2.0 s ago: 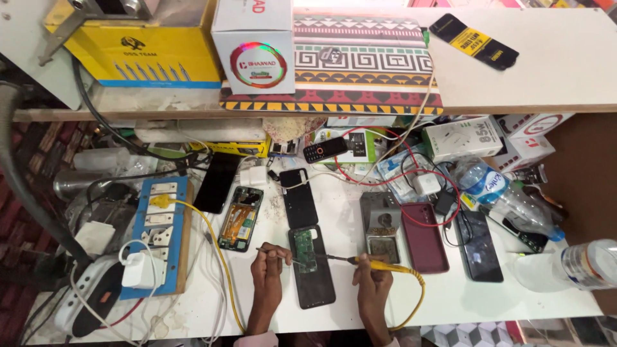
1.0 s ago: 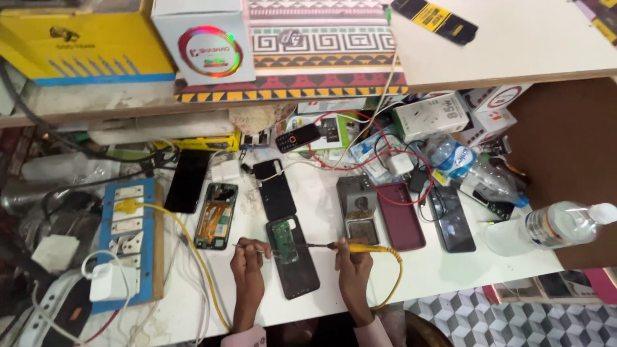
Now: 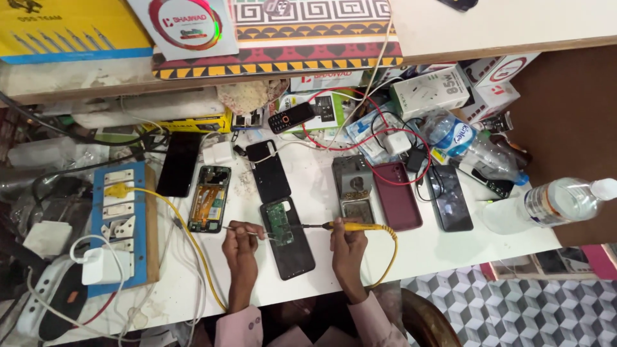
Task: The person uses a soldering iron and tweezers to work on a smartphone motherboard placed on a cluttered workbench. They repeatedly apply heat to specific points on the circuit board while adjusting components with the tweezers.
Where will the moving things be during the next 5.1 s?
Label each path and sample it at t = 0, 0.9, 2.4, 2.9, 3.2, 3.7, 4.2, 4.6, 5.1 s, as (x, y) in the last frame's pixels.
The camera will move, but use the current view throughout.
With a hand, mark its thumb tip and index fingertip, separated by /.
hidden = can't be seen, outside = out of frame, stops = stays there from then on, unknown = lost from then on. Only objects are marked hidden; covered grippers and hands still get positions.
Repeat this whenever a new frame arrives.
yellow soldering iron: (347, 227) (355, 228) (358, 232) (357, 232) (358, 232) (345, 227) (360, 229) (354, 227) (353, 226)
metal tweezers: (248, 232) (251, 244) (252, 236) (253, 239) (253, 238) stops
left hand: (240, 226)/(252, 232) (225, 240)/(239, 240) (245, 230)/(257, 227) (248, 234)/(262, 233) stops
right hand: (339, 220)/(335, 227) (353, 220)/(348, 225) (355, 226)/(354, 234) (354, 225)/(354, 231) (354, 224)/(355, 233) (341, 220)/(338, 224) (360, 221)/(356, 226) (352, 219)/(349, 226) (351, 218)/(347, 223)

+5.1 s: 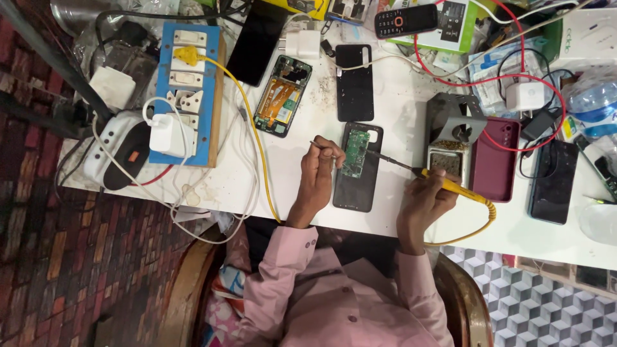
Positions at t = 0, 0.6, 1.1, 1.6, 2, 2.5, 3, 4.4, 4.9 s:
yellow soldering iron: (441, 180) (441, 181) (440, 179) (438, 180) (437, 173) (446, 186) (452, 184) (443, 183) (463, 192)
left hand: (329, 147)/(337, 158) (329, 146)/(335, 157) (329, 145)/(337, 156) (329, 147)/(336, 156) (327, 147)/(333, 158) (331, 147)/(338, 159) (329, 146)/(337, 157) (332, 146)/(340, 156) (310, 138)/(324, 145)
right hand: (443, 171)/(434, 174) (443, 172)/(435, 178) (443, 169)/(432, 173) (441, 169)/(434, 172) (439, 168)/(431, 169) (446, 179)/(440, 180) (456, 175)/(443, 178) (448, 175)/(443, 179) (472, 187)/(458, 184)

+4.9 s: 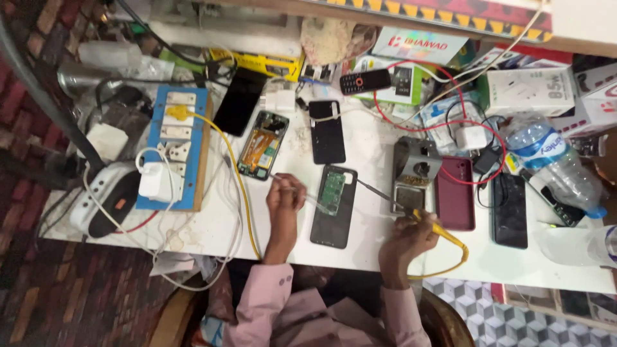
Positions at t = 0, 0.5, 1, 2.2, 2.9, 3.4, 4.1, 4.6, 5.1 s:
yellow soldering iron: (426, 221) (434, 225) (433, 227) (427, 222) (428, 222) (428, 222) (430, 226) (427, 222) (409, 233)
metal tweezers: (300, 193) (316, 177) (334, 175) (315, 192) (310, 199) (311, 202) (309, 204) (307, 198) (307, 188)
green phone motherboard: (332, 192) (331, 194) (335, 197) (320, 199) (320, 204) stops
left hand: (285, 178)/(298, 185) (333, 190)/(325, 171) (344, 184)/(341, 178) (321, 195)/(315, 195) (320, 201)/(320, 196) (319, 208)/(316, 205) (325, 208)/(321, 206) (322, 208)/(320, 202) (320, 210)/(316, 204)
right hand: (433, 216)/(421, 214) (448, 222)/(428, 216) (448, 223)/(430, 220) (444, 220)/(426, 218) (443, 219)/(424, 220) (442, 219)/(423, 221) (443, 220)/(425, 223) (439, 218)/(425, 222) (411, 220)/(406, 232)

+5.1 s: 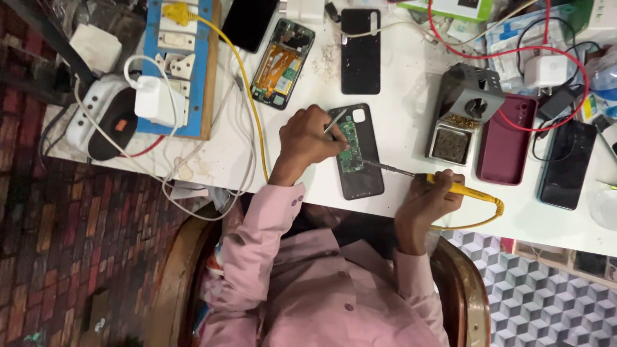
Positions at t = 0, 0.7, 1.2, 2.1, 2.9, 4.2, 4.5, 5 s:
yellow soldering iron: (445, 184) (435, 176) (440, 183) (442, 187) (440, 187) (501, 221) (483, 214) (482, 197)
green phone motherboard: (348, 147) (347, 146) (347, 147) (347, 147) (354, 146) (363, 145) stops
left hand: (346, 150)/(341, 143) (344, 149)/(339, 142) (346, 149)/(338, 143) (346, 150)/(340, 143) (352, 132)/(344, 127) (375, 173)/(333, 137) (346, 166)/(341, 140) (361, 194)/(339, 153)
right hand: (451, 170)/(442, 183) (438, 167)/(429, 174) (447, 173)/(436, 181) (452, 174)/(442, 180) (442, 175)/(432, 183) (513, 212)/(499, 214) (491, 199)/(480, 208) (492, 182)/(481, 190)

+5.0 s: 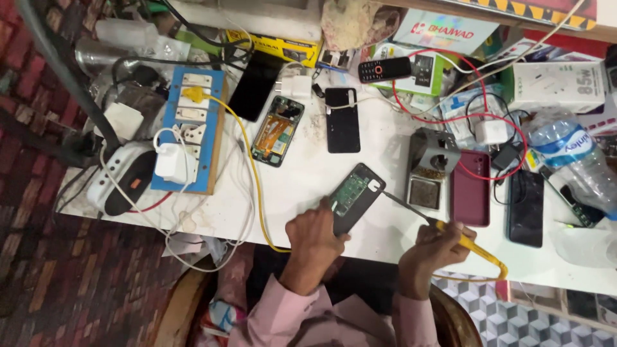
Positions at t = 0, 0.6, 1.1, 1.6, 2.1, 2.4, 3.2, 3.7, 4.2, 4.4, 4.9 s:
yellow soldering iron: (453, 234) (445, 224) (445, 221) (450, 227) (448, 224) (443, 221) (449, 228) (453, 235) (450, 230) (447, 230) (452, 230)
metal tweezers: hidden (312, 190) (324, 162) (329, 176) (339, 175) (339, 179) (328, 180) stops
green phone motherboard: (348, 195) (363, 192) stops
left hand: (349, 237)/(327, 201) (298, 151)/(320, 155) (319, 139)/(328, 139) (314, 151)/(322, 141) (331, 153)/(325, 123) (330, 160)/(323, 127) (329, 174)/(339, 167) (331, 173)/(341, 171) (328, 170)/(340, 168) (328, 174)/(341, 173) (330, 175)/(341, 175)
right hand: (459, 221)/(451, 228) (450, 216)/(446, 217) (450, 211)/(448, 214) (458, 220)/(453, 220) (454, 217)/(452, 218) (448, 212)/(448, 212) (458, 223)/(456, 221) (460, 227)/(459, 228) (457, 220)/(457, 220) (452, 221)/(451, 225) (459, 220)/(454, 224)

